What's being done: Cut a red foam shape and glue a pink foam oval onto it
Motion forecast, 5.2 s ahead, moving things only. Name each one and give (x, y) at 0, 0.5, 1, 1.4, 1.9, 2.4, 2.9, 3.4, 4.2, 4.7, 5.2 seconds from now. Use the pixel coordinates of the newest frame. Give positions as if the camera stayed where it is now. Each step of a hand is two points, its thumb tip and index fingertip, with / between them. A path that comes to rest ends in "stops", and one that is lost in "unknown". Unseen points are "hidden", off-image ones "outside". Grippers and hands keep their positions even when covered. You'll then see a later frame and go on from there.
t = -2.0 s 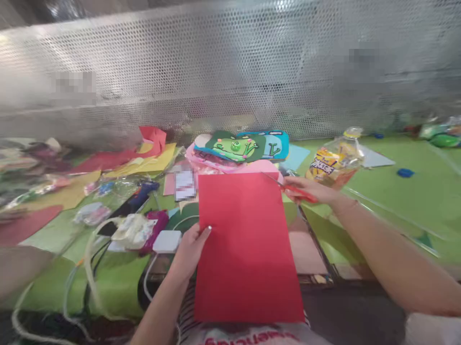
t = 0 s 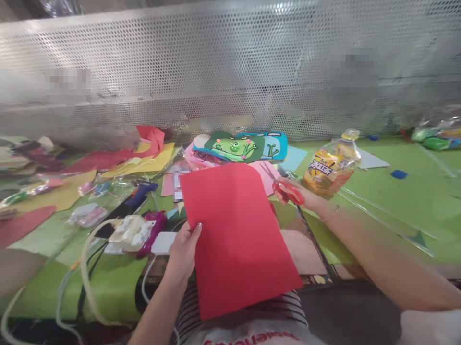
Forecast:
red foam sheet: (234, 235) (234, 234) (233, 234) (233, 234) (234, 234) (234, 234) (234, 234) (233, 234) (234, 235) (239, 240) (242, 245)
red-handled scissors: (279, 185) (273, 191) (272, 191) (271, 191) (272, 191) (273, 191) (274, 191) (277, 190) stops
right hand: (277, 187)/(281, 192) (269, 190)/(275, 198) (267, 189)/(274, 199) (266, 189)/(273, 200) (267, 190)/(271, 199) (267, 189)/(273, 199) (270, 189)/(273, 197) (272, 188)/(279, 197) (274, 184)/(278, 191) (273, 190)/(276, 192) (270, 196)/(277, 190)

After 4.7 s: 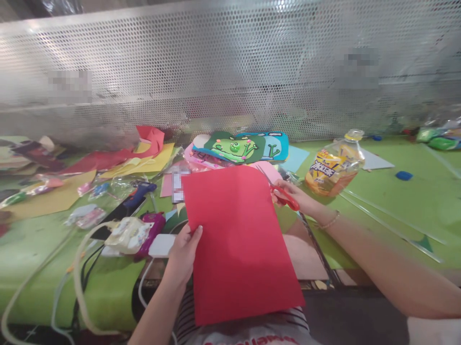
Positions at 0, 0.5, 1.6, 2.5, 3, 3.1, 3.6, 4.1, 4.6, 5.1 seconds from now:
red foam sheet: (238, 242) (241, 249) (242, 256) stops
red-handled scissors: (279, 191) (278, 189) (282, 185) (284, 184) stops
left hand: (204, 226)/(205, 219) (207, 227)/(208, 222) (208, 229)/(210, 226) stops
right hand: (273, 192)/(276, 194) (270, 198)/(277, 192) (284, 192)/(281, 184) (286, 190)/(282, 183) stops

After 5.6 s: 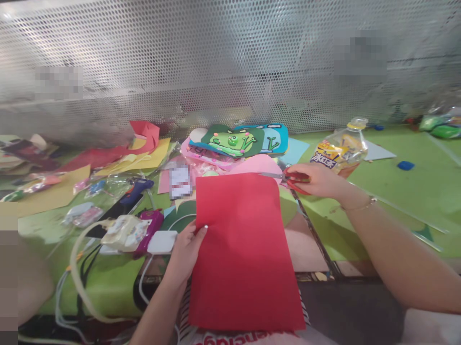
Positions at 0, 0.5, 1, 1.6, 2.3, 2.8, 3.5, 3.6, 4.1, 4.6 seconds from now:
red foam sheet: (242, 249) (243, 250) (240, 242) (243, 244) (244, 240) (238, 241) (229, 233) stops
red-handled scissors: (287, 177) (287, 177) (295, 166) (277, 183) (291, 175) (281, 178) (270, 192) (269, 192) (269, 192) (273, 189)
left hand: (209, 226)/(210, 222) (209, 227)/(211, 223) (207, 224)/(208, 216) (206, 223)/(207, 216) (207, 223)/(207, 222) (202, 222)/(203, 219) (194, 219)/(192, 211) stops
right hand: (291, 184)/(285, 178) (291, 183)/(284, 178) (288, 171)/(293, 167) (270, 193)/(274, 184) (276, 187)/(282, 178) (272, 187)/(278, 181) (263, 191)/(271, 201) (264, 190)/(270, 201) (264, 191)/(272, 200) (267, 192)/(276, 195)

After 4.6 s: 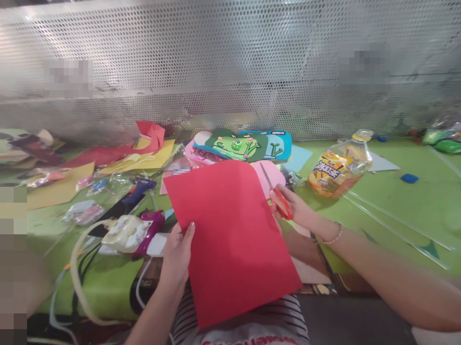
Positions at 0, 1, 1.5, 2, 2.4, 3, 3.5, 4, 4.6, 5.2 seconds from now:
red foam sheet: (228, 240) hidden hidden (252, 244) (250, 244) (244, 249) stops
red-handled scissors: (276, 196) (275, 193) (274, 196) (291, 175) (302, 172) (279, 189) (277, 192) (278, 193) (275, 196) (277, 197)
right hand: (270, 199)/(279, 202) (271, 200)/(271, 196) (265, 203)/(268, 196) (277, 186)/(287, 177) (283, 187)/(288, 178) (272, 192)/(278, 190) (275, 194)/(275, 200) (277, 195)/(279, 200) (273, 200)/(277, 206) (273, 199)/(277, 204)

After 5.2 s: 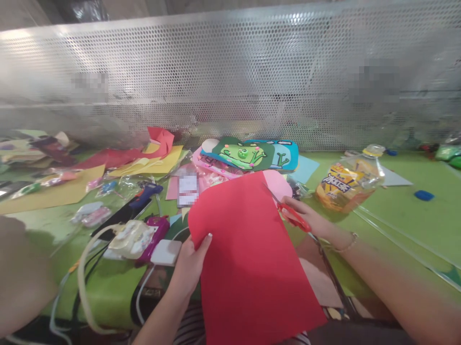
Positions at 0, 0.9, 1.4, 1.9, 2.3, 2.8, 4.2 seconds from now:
red foam sheet: (250, 258) (251, 263) (251, 264) (252, 264) (254, 267) (254, 275) (256, 290)
red-handled scissors: (285, 209) (286, 211) (288, 210) (289, 209) (292, 210) (296, 208) (299, 207)
left hand: (211, 234)/(211, 226) (214, 235)/(215, 228) (214, 235)/(215, 229) (215, 236)/(216, 229) (216, 238)/(217, 230) (221, 239)/(221, 233) (227, 245)/(226, 244)
right hand: (281, 210)/(285, 216) (282, 209)/(287, 215) (281, 209)/(287, 214) (281, 208)/(289, 216) (285, 207)/(291, 215) (289, 209)/(294, 214) (296, 216)/(295, 212)

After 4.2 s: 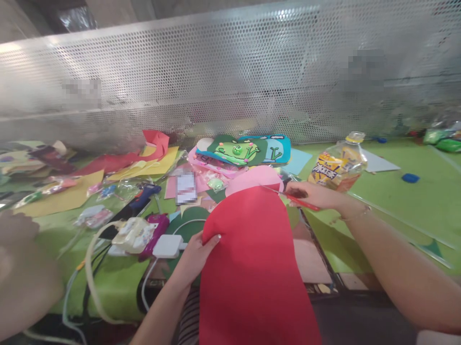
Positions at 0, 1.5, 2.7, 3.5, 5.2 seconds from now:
red foam sheet: (252, 273) (242, 245) (239, 243) (239, 244) (263, 244)
red-handled scissors: (290, 196) (277, 194) (271, 200) (272, 201) (283, 182)
left hand: (223, 234)/(223, 234) (206, 223)/(206, 215) (206, 223)/(206, 216) (206, 223)/(205, 215) (226, 256)/(246, 264)
right hand: (287, 204)/(287, 201) (273, 194)/(278, 202) (265, 199)/(271, 206) (265, 199)/(271, 206) (279, 182)/(273, 187)

